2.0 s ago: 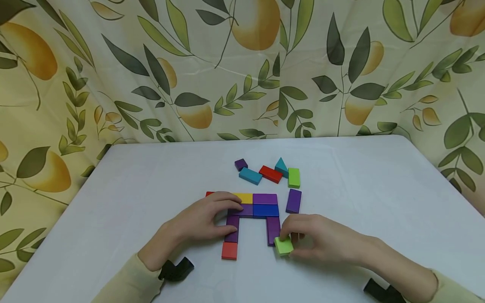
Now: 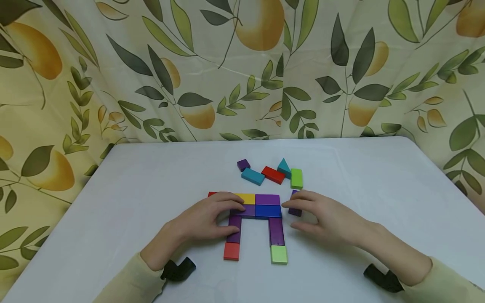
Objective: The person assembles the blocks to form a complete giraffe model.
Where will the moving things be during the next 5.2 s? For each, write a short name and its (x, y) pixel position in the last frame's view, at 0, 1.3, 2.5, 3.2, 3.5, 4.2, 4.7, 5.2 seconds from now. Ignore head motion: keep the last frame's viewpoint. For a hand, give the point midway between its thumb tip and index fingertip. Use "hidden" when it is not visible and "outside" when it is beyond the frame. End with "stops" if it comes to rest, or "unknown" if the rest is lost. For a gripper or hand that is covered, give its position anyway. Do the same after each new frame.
right hand: (295, 217) (298, 203) (303, 187) (304, 181) (304, 181) (303, 182) (303, 181) (295, 178)

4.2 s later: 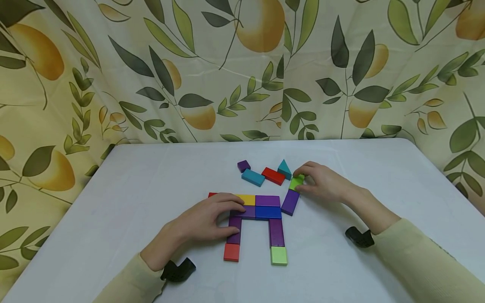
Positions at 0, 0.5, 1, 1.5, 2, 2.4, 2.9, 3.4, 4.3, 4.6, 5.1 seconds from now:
red rectangular block: (274, 176) (274, 176) (274, 176) (274, 176) (273, 176) (272, 180) (272, 181) (279, 167) (303, 162) (303, 164) (302, 165)
right hand: (303, 183) (304, 182) (295, 179) (288, 182) (281, 177) (276, 179) (278, 181) (285, 169) (308, 162) stops

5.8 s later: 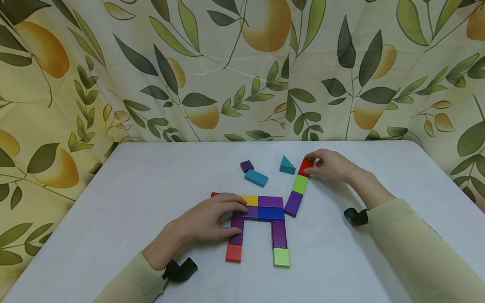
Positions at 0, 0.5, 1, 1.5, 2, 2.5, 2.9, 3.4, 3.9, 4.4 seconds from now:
right hand: (313, 165) (312, 166) (313, 165) (300, 157) (281, 166) (269, 173) (264, 176) (261, 180) (259, 184) (263, 179)

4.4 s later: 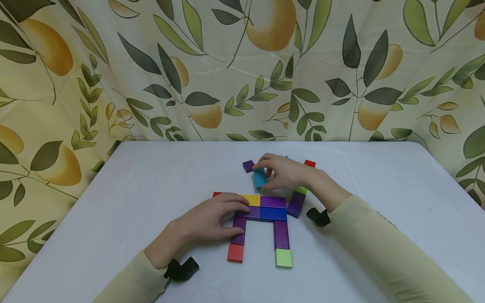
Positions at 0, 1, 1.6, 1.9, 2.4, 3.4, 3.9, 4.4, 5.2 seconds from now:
light blue rectangular block: (259, 177) (307, 148) (314, 151) (314, 153) stops
right hand: (266, 179) (312, 149) (319, 151) (319, 153) (319, 155) (311, 150) (287, 149) (268, 156) (259, 169)

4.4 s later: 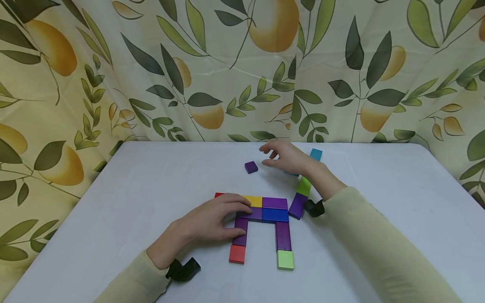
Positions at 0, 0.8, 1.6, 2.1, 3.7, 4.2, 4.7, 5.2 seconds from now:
small dark purple square block: (251, 167) (252, 168) (251, 169) (252, 166) (312, 142) (316, 143) stops
right hand: (270, 157) (260, 170) (259, 169) (261, 165) (321, 142) (325, 143) (327, 146) (327, 146)

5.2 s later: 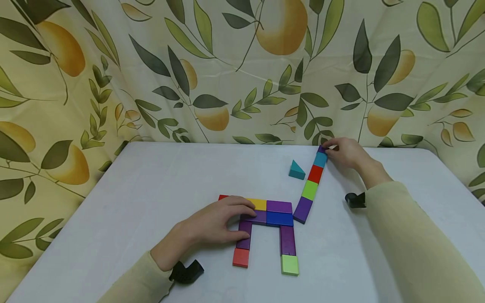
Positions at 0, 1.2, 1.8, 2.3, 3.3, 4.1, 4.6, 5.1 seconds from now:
teal triangular block: (296, 171) (296, 171) (296, 171) (292, 172) (292, 169) (327, 147) (337, 152) (339, 155)
right hand: (332, 150) (322, 149) (308, 162) (300, 167) (301, 167) (336, 144) (346, 149) (348, 151)

